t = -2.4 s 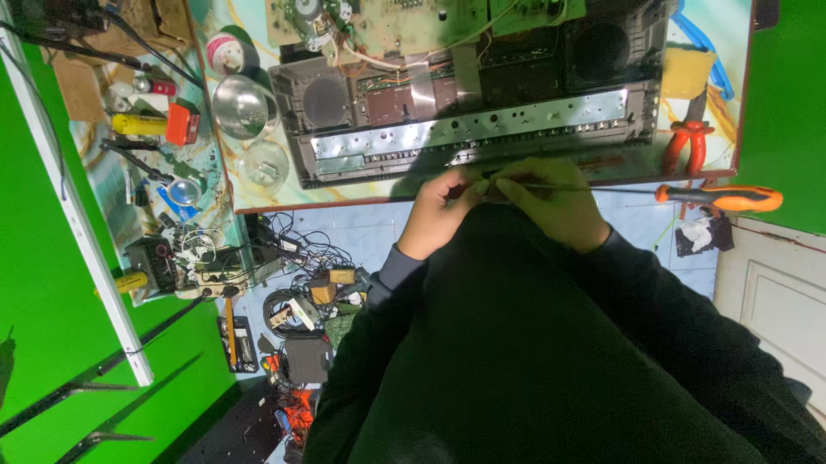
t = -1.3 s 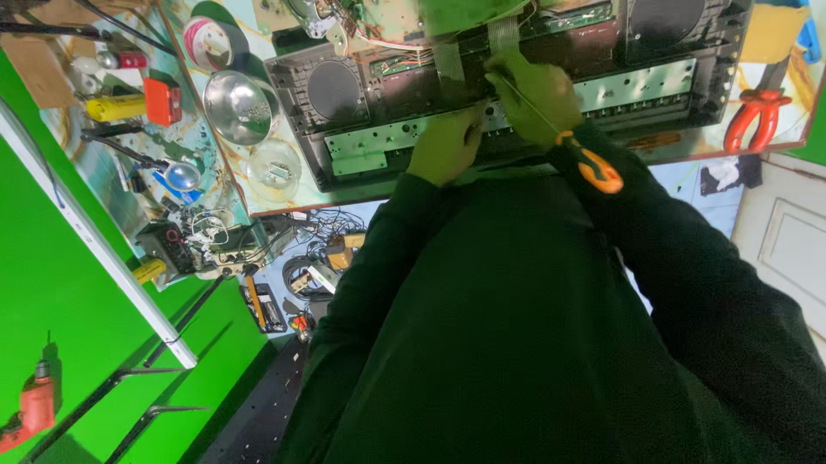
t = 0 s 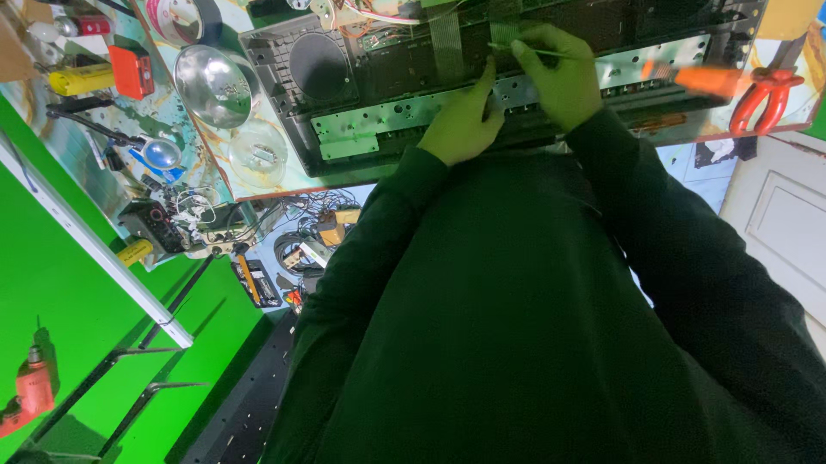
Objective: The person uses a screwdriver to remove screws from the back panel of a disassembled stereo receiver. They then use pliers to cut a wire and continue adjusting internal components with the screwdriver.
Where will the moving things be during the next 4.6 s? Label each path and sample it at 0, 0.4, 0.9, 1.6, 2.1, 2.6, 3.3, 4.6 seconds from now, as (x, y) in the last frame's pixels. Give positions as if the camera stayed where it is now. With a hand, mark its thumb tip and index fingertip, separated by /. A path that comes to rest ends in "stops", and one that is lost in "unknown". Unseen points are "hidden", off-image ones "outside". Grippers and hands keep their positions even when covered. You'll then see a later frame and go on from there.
long screwdriver with orange and black handle: (635, 67) (638, 61) (644, 77) (589, 75) (588, 74) (577, 78) (529, 115) (572, 85)
left hand: (500, 113)/(489, 52) (501, 114)/(488, 58) (509, 115)/(496, 53) (508, 118)/(500, 73) (485, 119)/(485, 68) (482, 120)/(483, 67) (520, 117)/(540, 80) (552, 91)/(566, 62)
right hand: (518, 51)/(517, 46) (518, 48)/(516, 42) (521, 51)/(521, 42) (503, 55)/(507, 53) (494, 63)/(500, 58) (489, 62)/(495, 56) (501, 94)/(500, 71) (593, 102)/(585, 67)

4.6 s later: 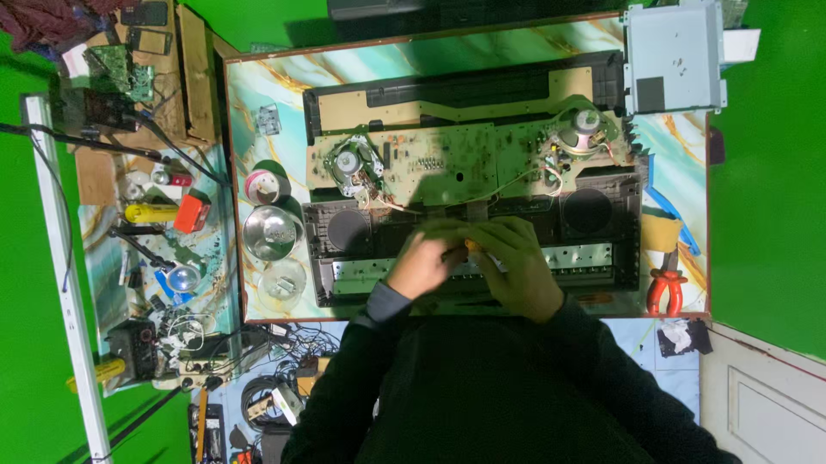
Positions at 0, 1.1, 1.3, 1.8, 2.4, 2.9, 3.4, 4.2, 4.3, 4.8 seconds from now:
long screwdriver with orange and black handle: (471, 245) (476, 237) (480, 242) (477, 244) (478, 242) (479, 249) (475, 252) (475, 249) (481, 227) (478, 233)
left hand: (465, 249)/(472, 234) (472, 245)/(471, 224) (478, 249)/(481, 228) (468, 248)/(464, 227) (471, 255)/(480, 234) (469, 253)/(475, 225) (472, 257)/(480, 225) (479, 249)/(485, 231) (482, 242)/(491, 224) (477, 248)/(491, 224)
right hand: (477, 253)/(470, 233) (465, 251)/(468, 225) (479, 250)/(474, 234) (466, 252)/(464, 234) (477, 245)/(476, 235) (471, 260)/(474, 244) (471, 258)/(471, 243) (469, 255)/(469, 232) (486, 236)/(486, 213) (486, 241)/(477, 220)

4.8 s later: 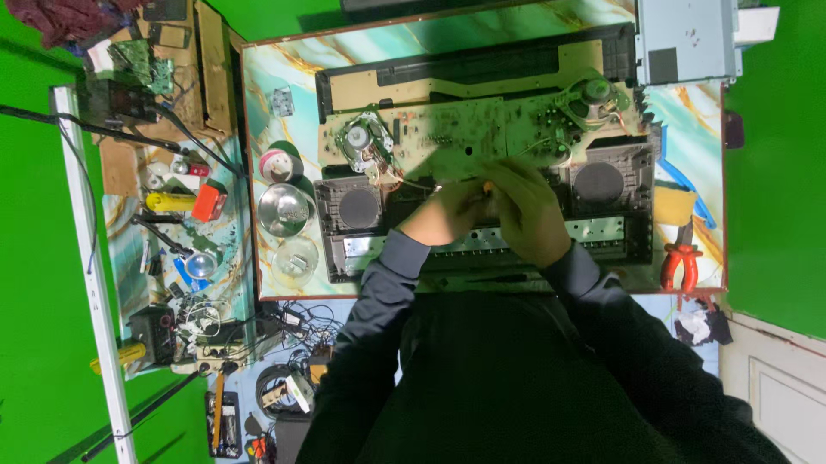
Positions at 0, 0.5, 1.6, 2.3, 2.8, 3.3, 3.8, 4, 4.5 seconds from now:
long screwdriver with orange and black handle: (488, 188) (489, 199) (483, 207) (486, 208) (486, 196) (485, 199) (488, 196) (475, 204) (485, 205)
left hand: (488, 208)/(501, 183) (483, 208)/(493, 193) (484, 216)/(488, 195) (482, 218)/(490, 199) (483, 207)/(484, 183) (476, 211)/(483, 185) (476, 212)/(476, 183) (481, 213)/(484, 193) (499, 220)/(483, 203)
right hand: (497, 191)/(487, 167) (482, 203)/(482, 177) (488, 209)/(477, 190) (479, 217)/(483, 187) (485, 204)/(491, 175) (492, 209)/(488, 175) (477, 200)/(479, 171) (475, 202)/(471, 179) (501, 214)/(486, 189)

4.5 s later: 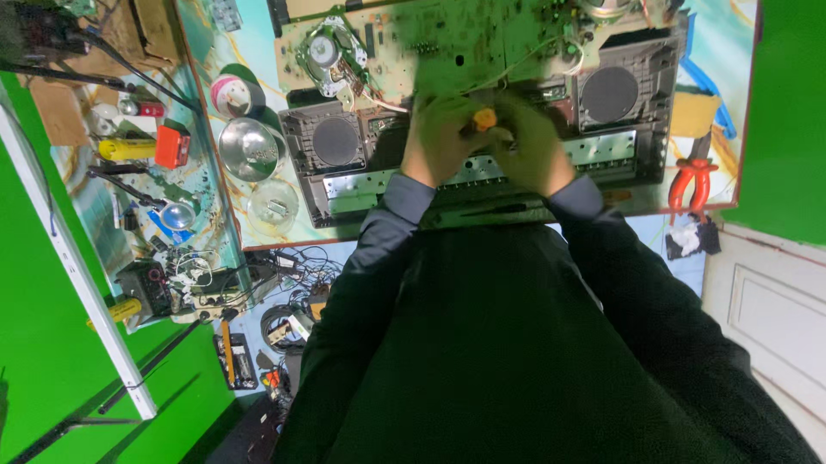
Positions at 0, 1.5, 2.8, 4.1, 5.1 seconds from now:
long screwdriver with orange and black handle: (484, 120) (626, 116) (786, 231) hidden outside
left hand: (501, 137)/(481, 117) (438, 155)/(456, 150) (642, 207)/(644, 209) outside outside
right hand: (503, 130)/(485, 99) (493, 152)/(492, 151) (695, 253)/(684, 254) outside outside

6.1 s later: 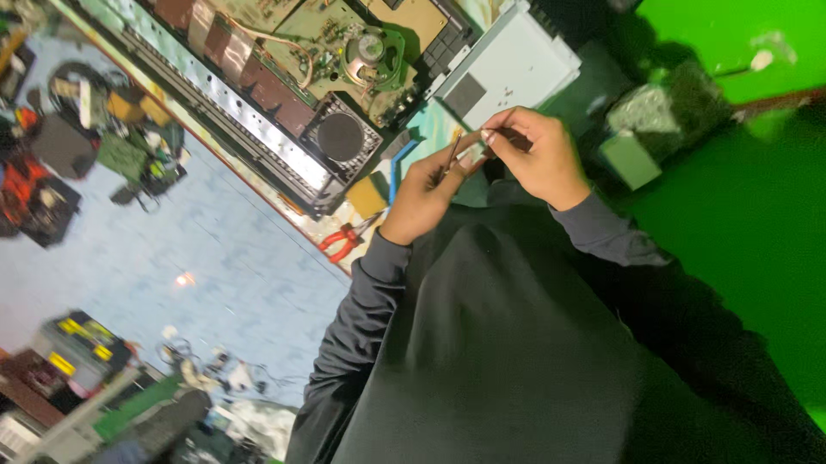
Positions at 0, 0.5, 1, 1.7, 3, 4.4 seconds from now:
long screwdriver with orange and black handle: (454, 157) (432, 105) (425, 94) (468, 55) (238, 267) outside
left hand: (467, 159)/(480, 130) (398, 61)/(420, 51) (357, 88)/(375, 72) (409, 118)/(435, 107) (190, 333)/(212, 318) outside
right hand: (489, 137)/(487, 131) (468, 45)/(463, 37) (471, 97)/(461, 93) (481, 24)/(480, 33) (263, 207)/(264, 224) outside

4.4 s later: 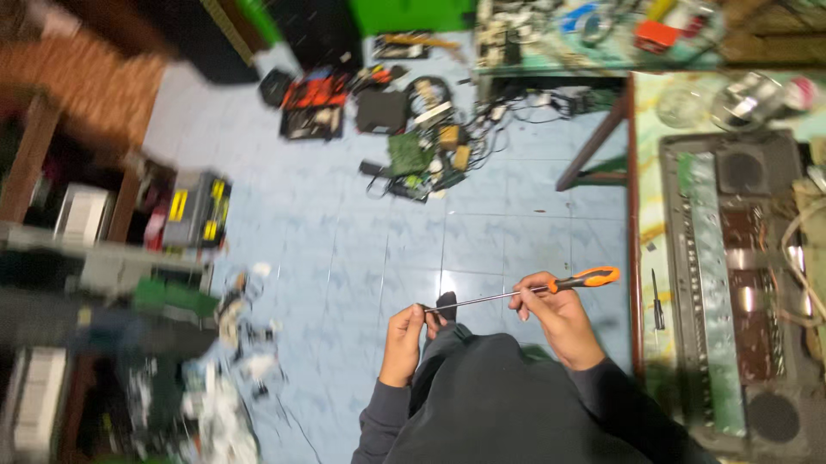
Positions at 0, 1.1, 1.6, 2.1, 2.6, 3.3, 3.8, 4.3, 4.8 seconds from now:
long screwdriver with orange and black handle: (529, 291) outside outside outside (820, 277) (784, 248) outside outside outside
left hand: (419, 305)/(433, 329) (757, 210)/(756, 214) outside outside (796, 167)/outside (782, 172)/(816, 153) outside outside outside
right hand: (525, 294)/(518, 292) outside/(824, 318) outside outside (817, 197)/(816, 199) (795, 187)/(799, 187) (779, 181)/(796, 176) (808, 190)/outside outside

